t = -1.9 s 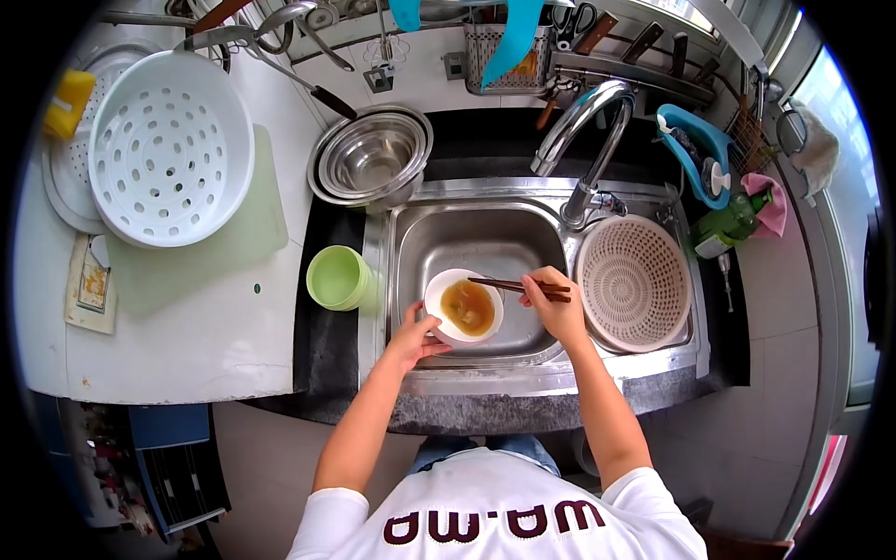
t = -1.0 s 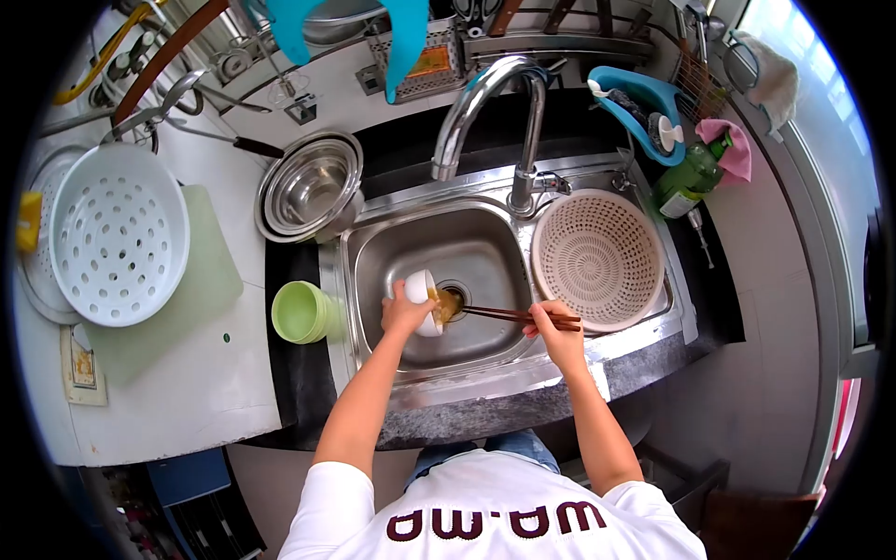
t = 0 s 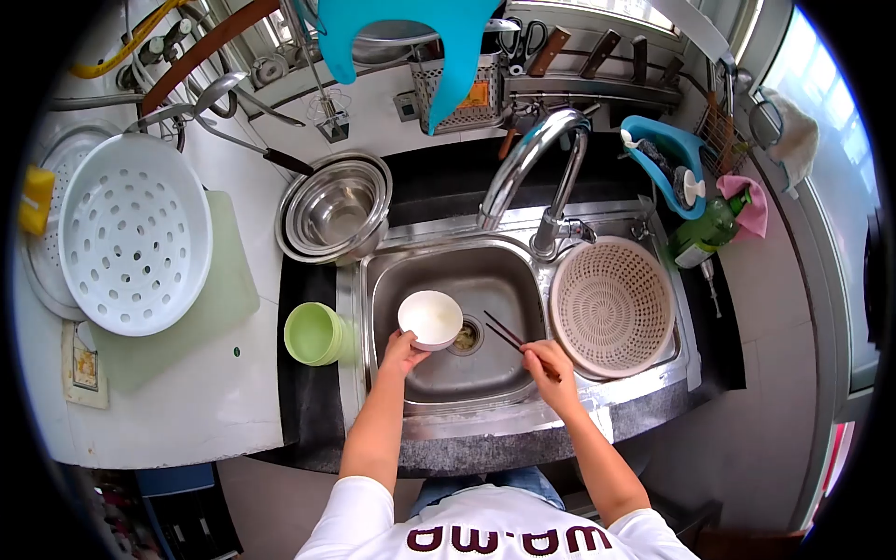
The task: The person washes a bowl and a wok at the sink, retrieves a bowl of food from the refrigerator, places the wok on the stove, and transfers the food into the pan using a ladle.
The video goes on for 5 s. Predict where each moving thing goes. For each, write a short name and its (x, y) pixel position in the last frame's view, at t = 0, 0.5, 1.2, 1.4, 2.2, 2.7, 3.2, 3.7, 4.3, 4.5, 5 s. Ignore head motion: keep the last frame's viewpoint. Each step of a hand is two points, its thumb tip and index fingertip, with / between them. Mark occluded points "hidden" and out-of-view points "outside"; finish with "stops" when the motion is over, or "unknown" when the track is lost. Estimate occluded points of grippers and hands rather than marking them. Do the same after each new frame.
small white bowl: (430, 319) (446, 314) (470, 318) (463, 322) (434, 337) (445, 325) (432, 316) stops
pair of brown chopsticks: (519, 343) (603, 302) hidden hidden hidden hidden hidden (470, 318) (447, 298) (472, 301) (472, 301)
left hand: (415, 335)/(409, 328) (429, 336)/(425, 322) (451, 341)/(447, 324) (446, 344)/(442, 328) (421, 356)/(417, 345) (436, 349)/(438, 336) (426, 340)/(424, 328) (412, 337)/(396, 336) (407, 382)/(405, 371) (410, 382)/(409, 369) (430, 373)/(430, 357)
right hand: (530, 354)/(527, 350) (649, 288)/(632, 298) (600, 236)/(598, 228) (599, 235)/(597, 226) (599, 234)/(598, 227) (600, 237)/(602, 235) (605, 254)/(604, 257) (482, 299)/(475, 310) (487, 288)/(485, 290) (490, 305)/(483, 301) unknown

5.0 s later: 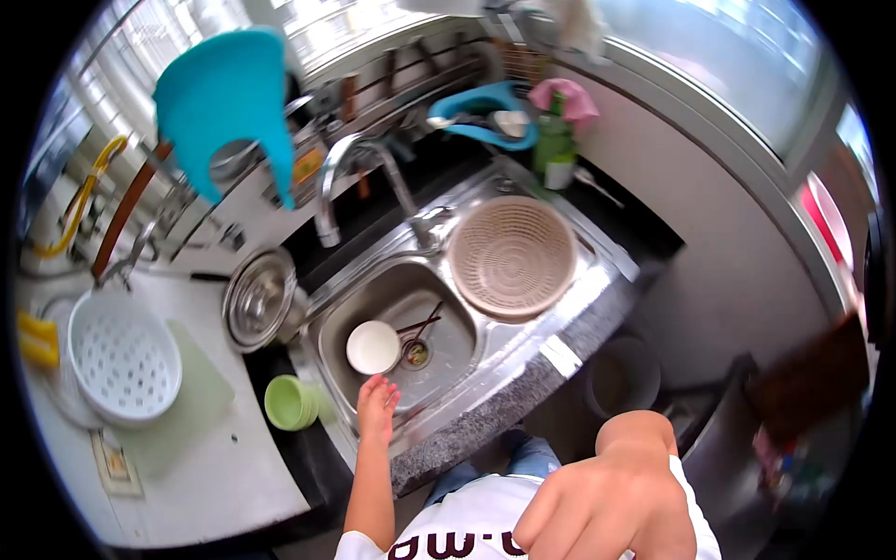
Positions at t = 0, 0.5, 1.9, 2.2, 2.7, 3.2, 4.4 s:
left hand: (383, 386)/(378, 376) (373, 384)/(364, 355) (761, 550)/(767, 538) (788, 528)/(793, 516) unknown

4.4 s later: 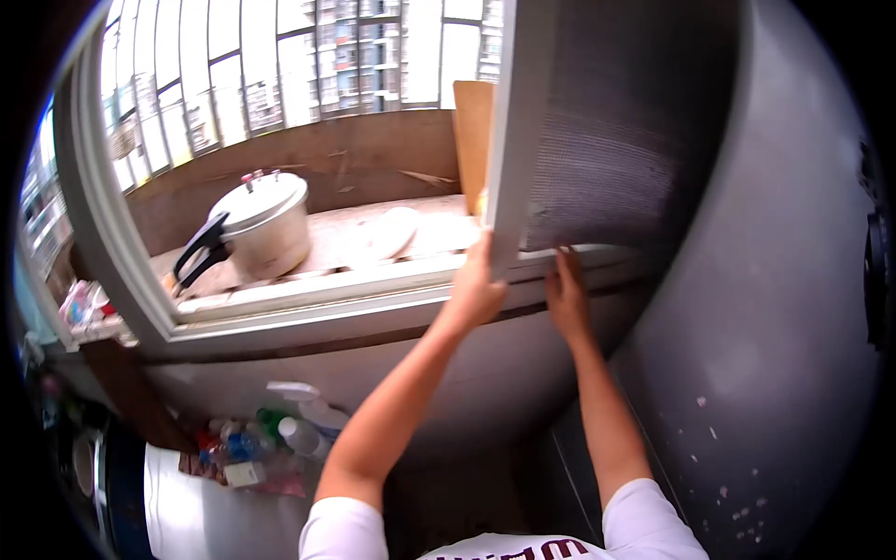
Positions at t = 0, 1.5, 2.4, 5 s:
foil-covered sliding window: (616, 133) (636, 152) stops
gray upper refrigerator door: (770, 322) outside hidden hidden
left hand: (491, 277)/(484, 227) outside outside unknown
right hand: (553, 274)/(559, 249) (475, 470)/(481, 467) unknown

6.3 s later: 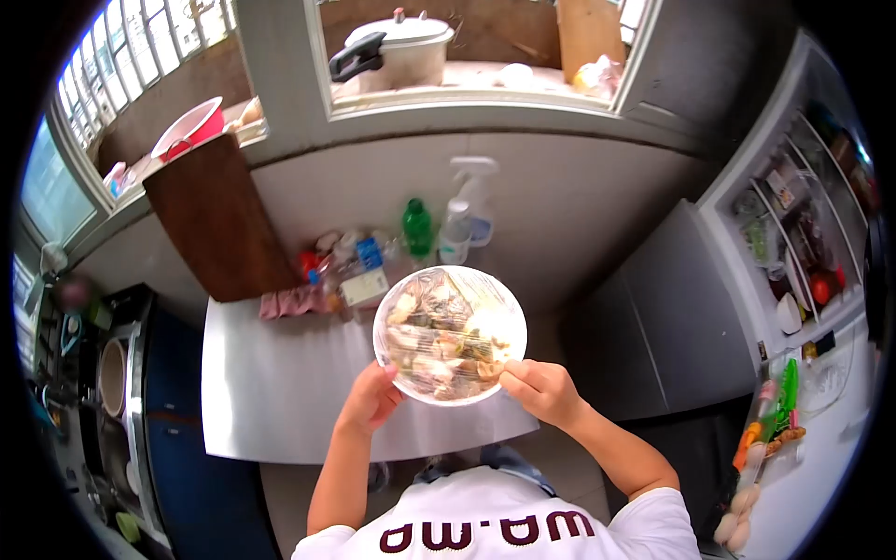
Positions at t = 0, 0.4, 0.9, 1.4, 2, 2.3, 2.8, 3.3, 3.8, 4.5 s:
gray upper refrigerator door: (812, 420) (812, 420) (812, 420) hidden (816, 288) (817, 220) (774, 199) stops
plastic-wrapped bowl of food: (449, 336) (419, 365) (420, 353) (428, 357) (431, 351) (431, 351) (431, 351) (428, 354) (399, 462) outside
left hand: (390, 360)/(411, 346) (389, 401)/(395, 385) (384, 386)/(388, 384) (381, 349)/(383, 332) (439, 389)/(448, 370) (412, 399)/(416, 376) (446, 416)/(439, 397) (462, 511)/(446, 497) outside outside
right hand: (513, 382)/(509, 377) (572, 400)/(576, 385) (679, 551)/(682, 537) outside/(693, 536) (676, 416)/(664, 384) (680, 314)/(662, 296) (694, 261)/(690, 255) (473, 356)/(465, 357) (450, 448)/(437, 438) outside

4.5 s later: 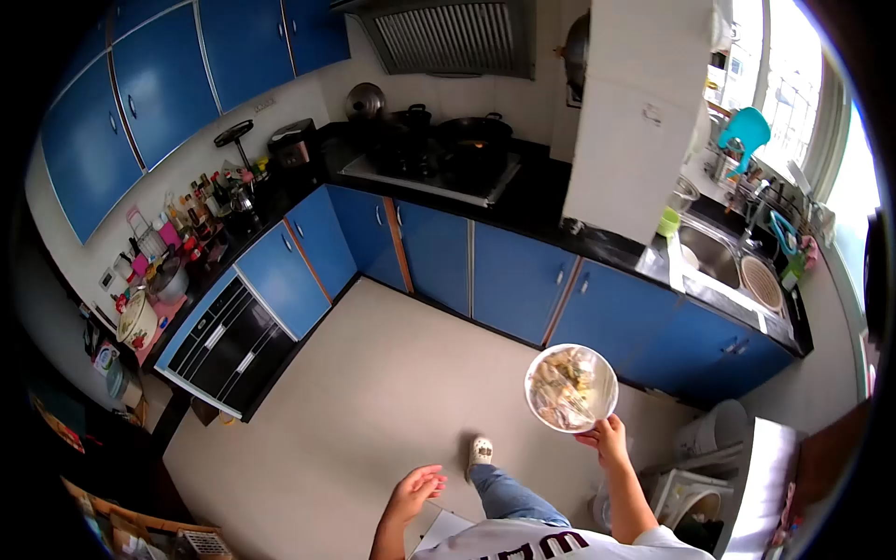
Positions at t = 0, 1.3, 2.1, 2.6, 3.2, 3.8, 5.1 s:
plastic-wrapped bowl of food: (571, 388) (517, 206) stops
black wok: (472, 136) (472, 136) (471, 135) (469, 135) (468, 197) (639, 319) (726, 253)
yellow slotted ladle: (475, 143) (475, 143) (475, 143) (471, 151) (459, 226) (617, 346) (726, 269)
left hand: (434, 479)/(438, 467) (370, 222)/(375, 223) (440, 148)/(447, 155) (438, 153)/(431, 155) (388, 212)/(386, 216) (550, 335)/(541, 332) (736, 278)/(731, 280)
right hand: (598, 418)/(589, 413) (522, 226)/(519, 228) (500, 115)/(503, 115) (498, 109)/(499, 114) (536, 170)/(539, 177) (707, 293)/(708, 298) (730, 228)/(727, 227)

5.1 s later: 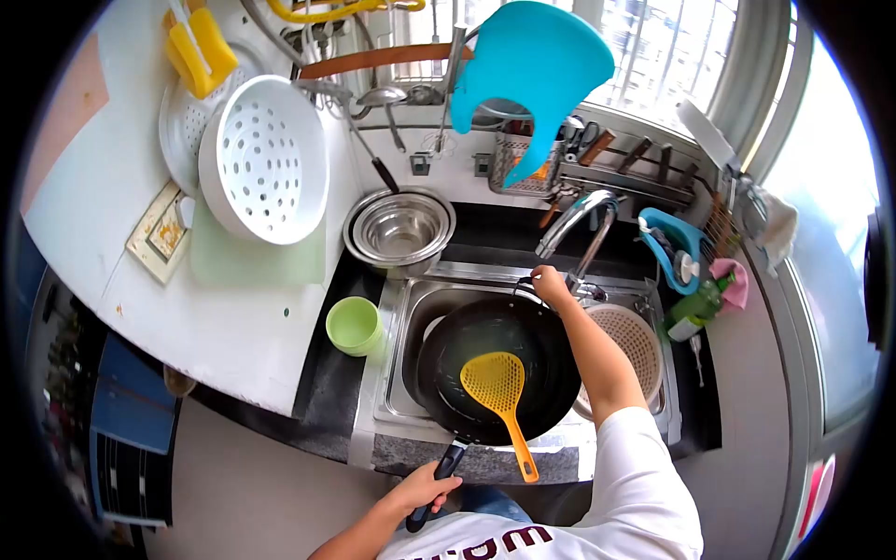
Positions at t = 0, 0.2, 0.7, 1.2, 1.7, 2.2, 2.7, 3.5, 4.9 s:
black wok: (497, 370) (502, 363) (502, 356) (508, 341) (499, 340) (494, 338) (483, 334) (488, 345) (495, 346)
yellow slotted ladle: (500, 396) (496, 370) (499, 365) (490, 360) (489, 356) (504, 342) (491, 324) (472, 342) (478, 348)
left hand: (461, 480)/(447, 484) (481, 466)/(469, 472) (488, 453)/(479, 457) (496, 446)/(492, 447) (490, 447)/(482, 448) (483, 445)/(473, 446) (475, 438)/(465, 441) (491, 450)/(479, 451) (491, 449)/(482, 448)
right hand: (535, 281)/(532, 276) (528, 275)/(525, 271) (524, 277)/(521, 268) (520, 359)/(493, 370) (497, 372)/(488, 368) (507, 352)/(502, 346) (461, 324)/(477, 319) (455, 337)/(462, 338) (461, 326)/(466, 331)

